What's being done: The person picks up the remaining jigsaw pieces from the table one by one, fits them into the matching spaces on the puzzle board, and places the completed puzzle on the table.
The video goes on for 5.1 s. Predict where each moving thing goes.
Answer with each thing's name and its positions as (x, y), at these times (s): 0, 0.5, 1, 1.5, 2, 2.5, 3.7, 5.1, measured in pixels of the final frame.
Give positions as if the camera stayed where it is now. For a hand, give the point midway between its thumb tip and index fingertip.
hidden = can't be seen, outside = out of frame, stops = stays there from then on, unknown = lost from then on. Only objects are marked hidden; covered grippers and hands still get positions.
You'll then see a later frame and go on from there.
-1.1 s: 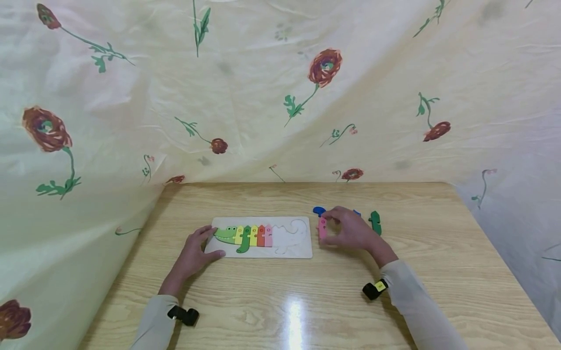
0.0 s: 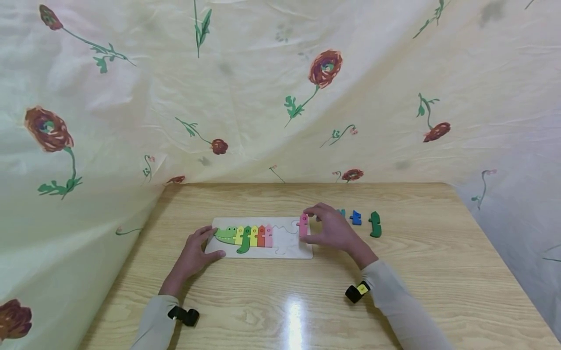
bright pink jigsaw piece: (303, 227) (294, 227) (285, 229) (280, 232) (277, 234) stops
right hand: (311, 227) (301, 229) (292, 231) (287, 234) (284, 235) (283, 235) (283, 236) (311, 226)

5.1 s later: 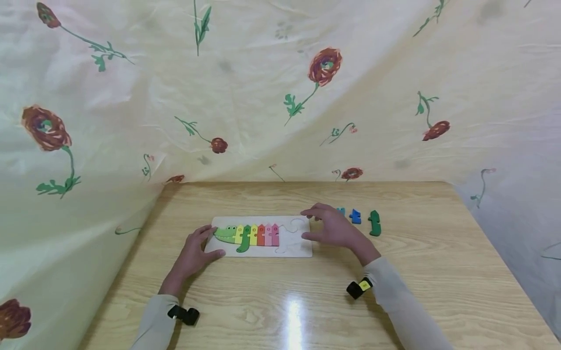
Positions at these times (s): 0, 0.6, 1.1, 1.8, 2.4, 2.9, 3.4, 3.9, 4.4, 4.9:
right hand: (311, 225) (345, 216) (367, 214) (382, 220) stops

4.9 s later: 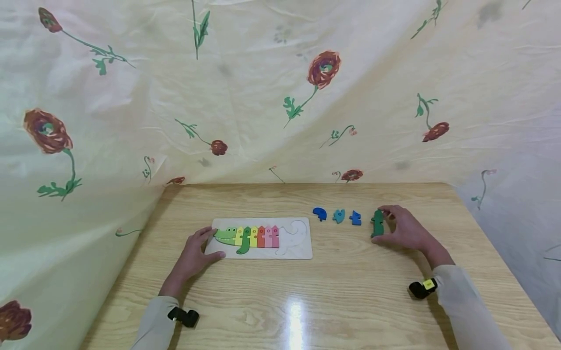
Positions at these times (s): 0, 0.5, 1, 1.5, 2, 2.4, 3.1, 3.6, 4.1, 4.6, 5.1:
dark green leg-shaped jigsaw piece: (379, 223) (371, 220) (361, 216) (348, 214) (333, 214) (321, 217) (305, 225) (295, 228) (287, 233) (284, 236) (283, 237)
right hand: (385, 223) (377, 221) (367, 217) (355, 215) (340, 216) (328, 218) (311, 226) (301, 230) (293, 235) (290, 238) (290, 240)

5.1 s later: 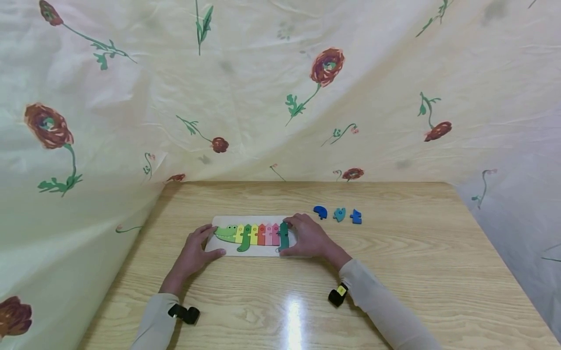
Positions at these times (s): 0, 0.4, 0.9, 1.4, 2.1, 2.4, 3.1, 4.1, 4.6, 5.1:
right hand: (290, 238) (289, 238) (289, 239) (289, 239) (294, 239) (293, 240) (331, 220) (364, 217) stops

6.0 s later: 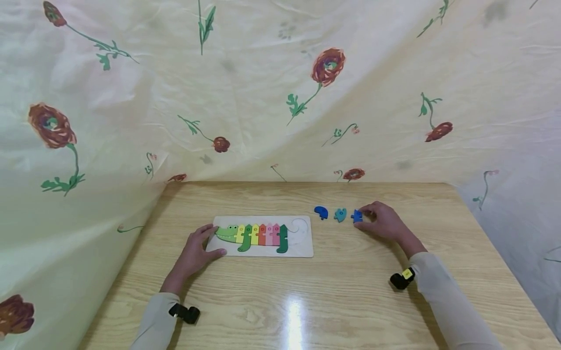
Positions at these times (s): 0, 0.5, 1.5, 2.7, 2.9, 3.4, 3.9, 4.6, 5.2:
medium blue jigsaw piece: (358, 217) (358, 216) (340, 215) (308, 225) (304, 228) (298, 232) (294, 233) stops
right hand: (366, 218) (366, 219) (348, 219) (316, 229) (311, 232) (305, 236) (302, 238) stops

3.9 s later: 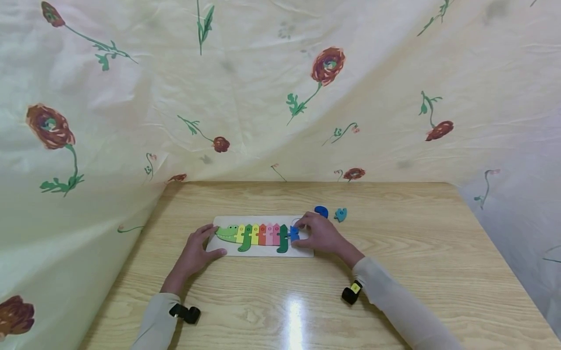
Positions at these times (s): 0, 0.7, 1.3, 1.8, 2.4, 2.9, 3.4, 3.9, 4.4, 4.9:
right hand: (302, 238) (300, 239) (299, 240) (301, 239) (320, 226) (344, 215) (351, 213) stops

